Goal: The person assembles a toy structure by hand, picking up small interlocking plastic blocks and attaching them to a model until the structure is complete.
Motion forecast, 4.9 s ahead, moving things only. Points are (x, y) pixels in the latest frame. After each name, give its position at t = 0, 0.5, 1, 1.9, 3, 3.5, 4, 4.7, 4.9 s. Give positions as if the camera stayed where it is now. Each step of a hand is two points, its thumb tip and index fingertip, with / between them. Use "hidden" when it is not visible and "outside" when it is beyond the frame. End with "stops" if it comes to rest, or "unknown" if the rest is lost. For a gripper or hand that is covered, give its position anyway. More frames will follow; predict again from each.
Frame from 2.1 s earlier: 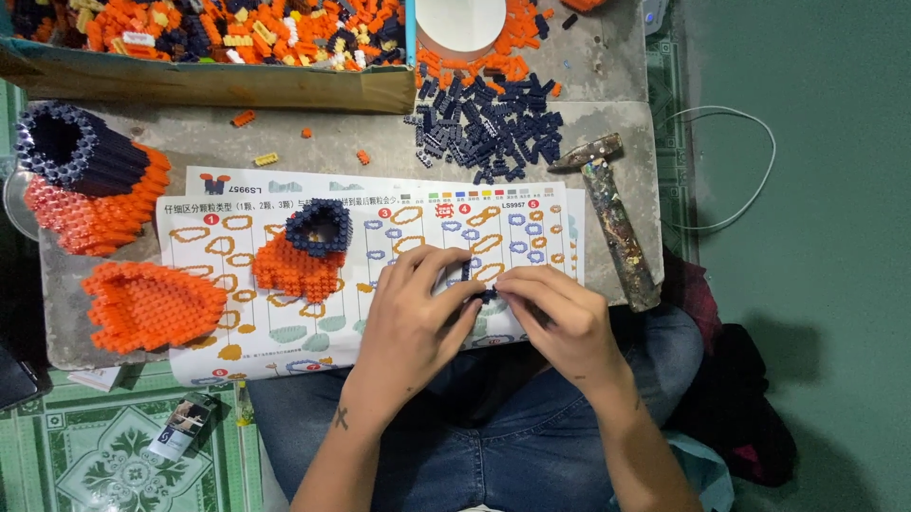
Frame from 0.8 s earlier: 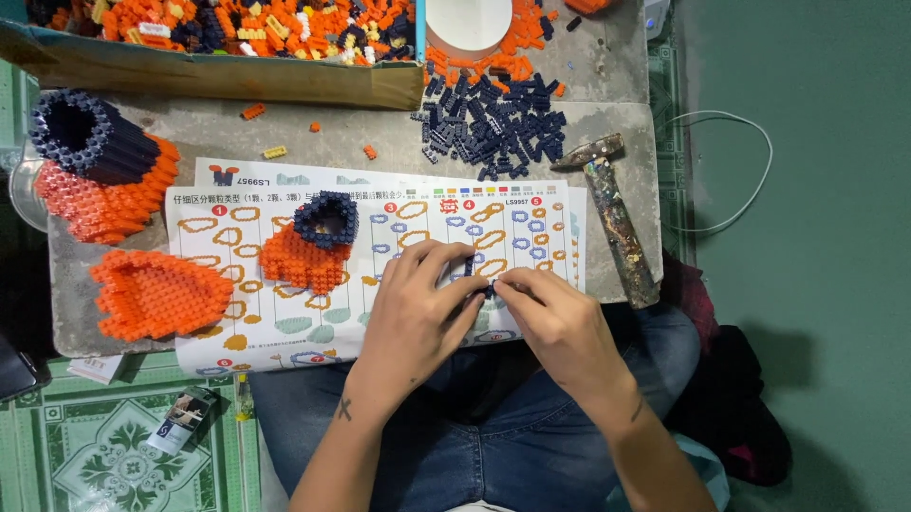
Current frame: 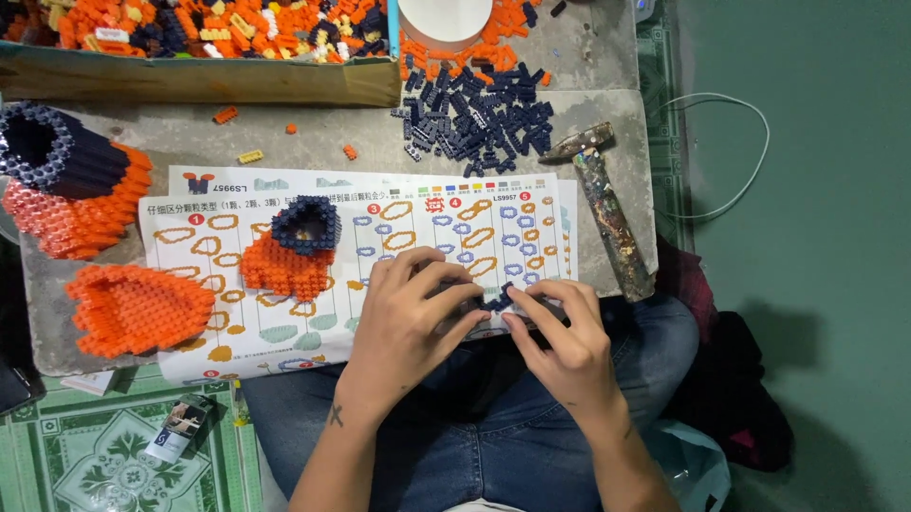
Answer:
curved navy block assembly: (494, 302) (492, 301) (493, 302) (493, 304) (494, 329) (494, 332) (497, 329) (490, 319) (490, 318)
left hand: (482, 313)/(480, 295) (483, 313)/(471, 283) (484, 314)/(465, 280) (482, 313)/(471, 290) (478, 338)/(487, 326) (479, 343)/(483, 326) (483, 339)/(483, 325) (479, 330)/(479, 313) (480, 332)/(479, 315)
right hand: (505, 309)/(507, 289) (511, 304)/(510, 289) (516, 303)/(514, 290) (501, 310)/(498, 297) (498, 338)/(504, 321) (497, 342)/(504, 324) (506, 340)/(499, 323) (503, 333)/(495, 314) (498, 331)/(494, 309)

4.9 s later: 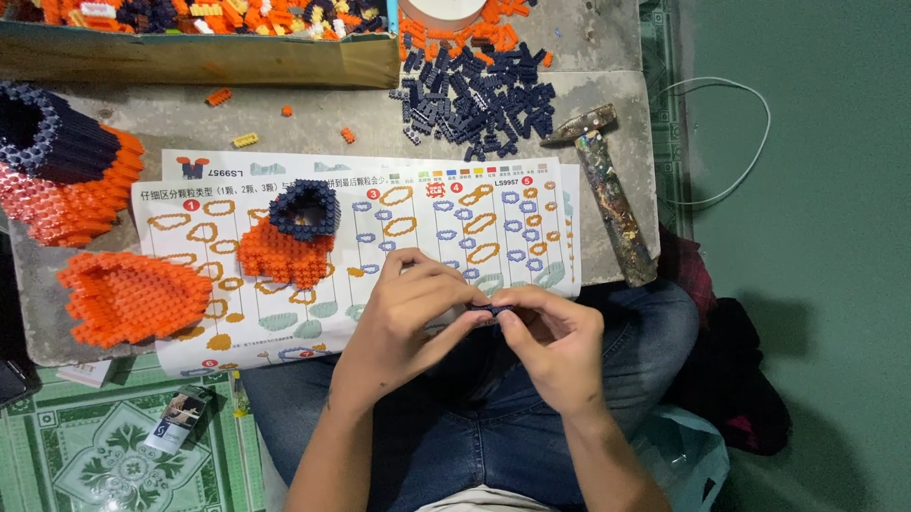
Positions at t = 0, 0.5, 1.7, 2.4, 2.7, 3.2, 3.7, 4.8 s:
curved navy block assembly: (492, 309) (493, 314) (527, 297) (496, 280) (489, 282) (485, 281) (474, 284) (472, 283)
left hand: (483, 323)/(482, 306) (483, 330)/(482, 310) (458, 286)/(461, 253) (466, 312)/(477, 280) (466, 305)/(468, 281) (465, 306)/(464, 277) (455, 292)/(450, 266) (453, 292)/(448, 269)
right hand: (501, 322)/(497, 299) (498, 328)/(495, 307) (528, 312)/(531, 301) (502, 310)/(497, 286) (485, 312)/(484, 294) (482, 313)/(478, 289) (539, 185)/(533, 165) (493, 148)/(494, 145)

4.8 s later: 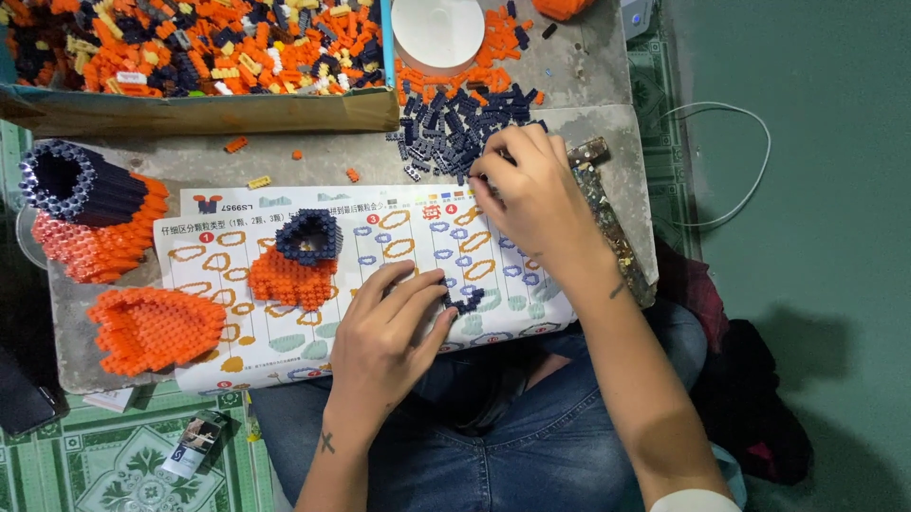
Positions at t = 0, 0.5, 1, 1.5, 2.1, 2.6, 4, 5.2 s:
small navy block: (471, 175) (545, 262) (459, 285) (455, 286) (453, 284) (454, 283) hidden hidden
right hand: (479, 178)/(480, 175) (548, 267)/(541, 257) (474, 281)/(458, 276) (466, 281)/(453, 279) (461, 279)/(452, 280) (467, 284)/(450, 278) (484, 336)/(471, 320) (493, 172)/(498, 166)

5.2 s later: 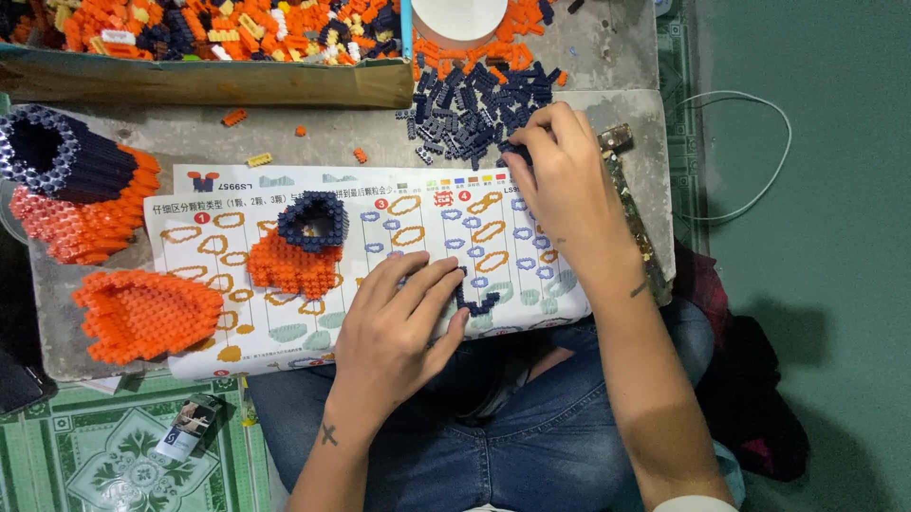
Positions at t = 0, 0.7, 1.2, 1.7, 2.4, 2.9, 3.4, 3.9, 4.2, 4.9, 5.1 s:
small navy block: (508, 146) (502, 166) (463, 266) (464, 268) (462, 266) (471, 264) (471, 266) (469, 266) (467, 266) hidden hidden
small navy block: hidden hidden hidden hidden hidden hidden hidden (510, 167) (543, 234) (480, 275) (479, 273)
right hand: (508, 154)/(514, 147) (510, 171)/(504, 168) (480, 262)/(464, 257) (478, 261)/(465, 262) (477, 266)/(464, 263) (555, 283)/(544, 276) (552, 234)/(539, 231) (511, 167)/(511, 163) (551, 238)/(541, 234) (486, 275)/(477, 270) (484, 274)/(477, 275)

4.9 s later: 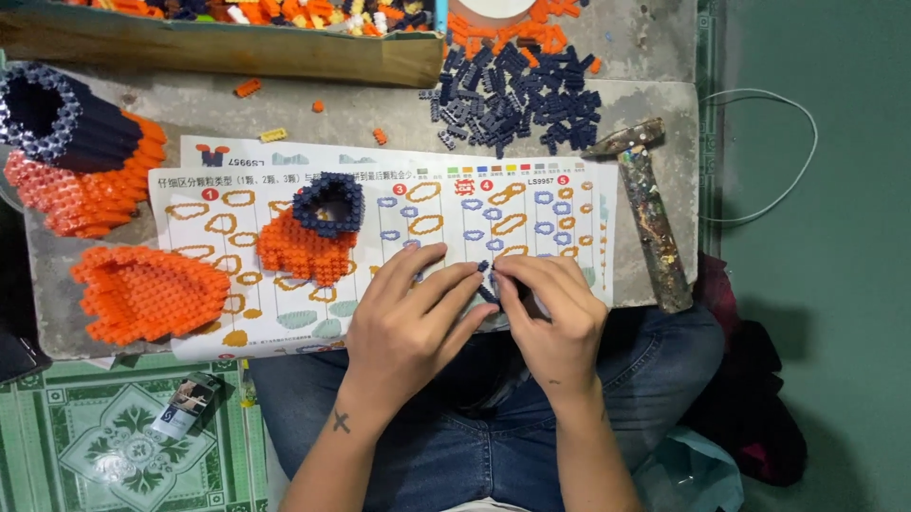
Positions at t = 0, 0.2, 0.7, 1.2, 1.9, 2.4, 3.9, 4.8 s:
right hand: (501, 267)/(493, 263) (499, 267)/(492, 267) (500, 262)/(496, 260) (510, 260)/(499, 259) (493, 268)/(486, 269) (496, 270)/(488, 266) (496, 271)/(496, 278) (504, 310)/(505, 288)

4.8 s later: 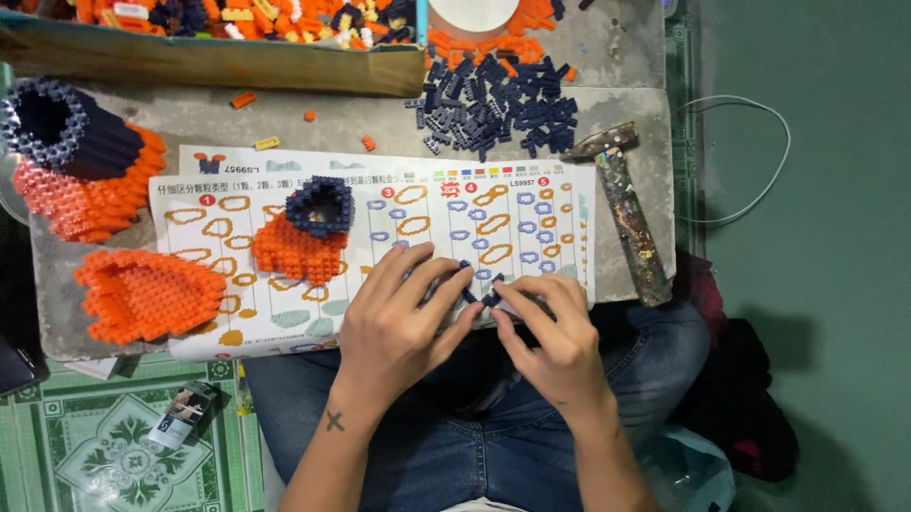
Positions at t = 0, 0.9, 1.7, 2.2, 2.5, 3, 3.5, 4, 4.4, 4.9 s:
small navy block: hidden hidden (530, 140) (497, 259) (479, 264) (473, 264) (472, 265) (472, 264) (470, 265) hidden
right hand: (493, 306)/(493, 284) (510, 290)/(502, 283) (541, 155)/(536, 147) (511, 263)/(498, 261) (491, 260)/(480, 255) (486, 263)/(477, 261) (486, 264)/(475, 261) (485, 264)/(476, 262) (485, 273)/(473, 267) (501, 159)/(507, 160)

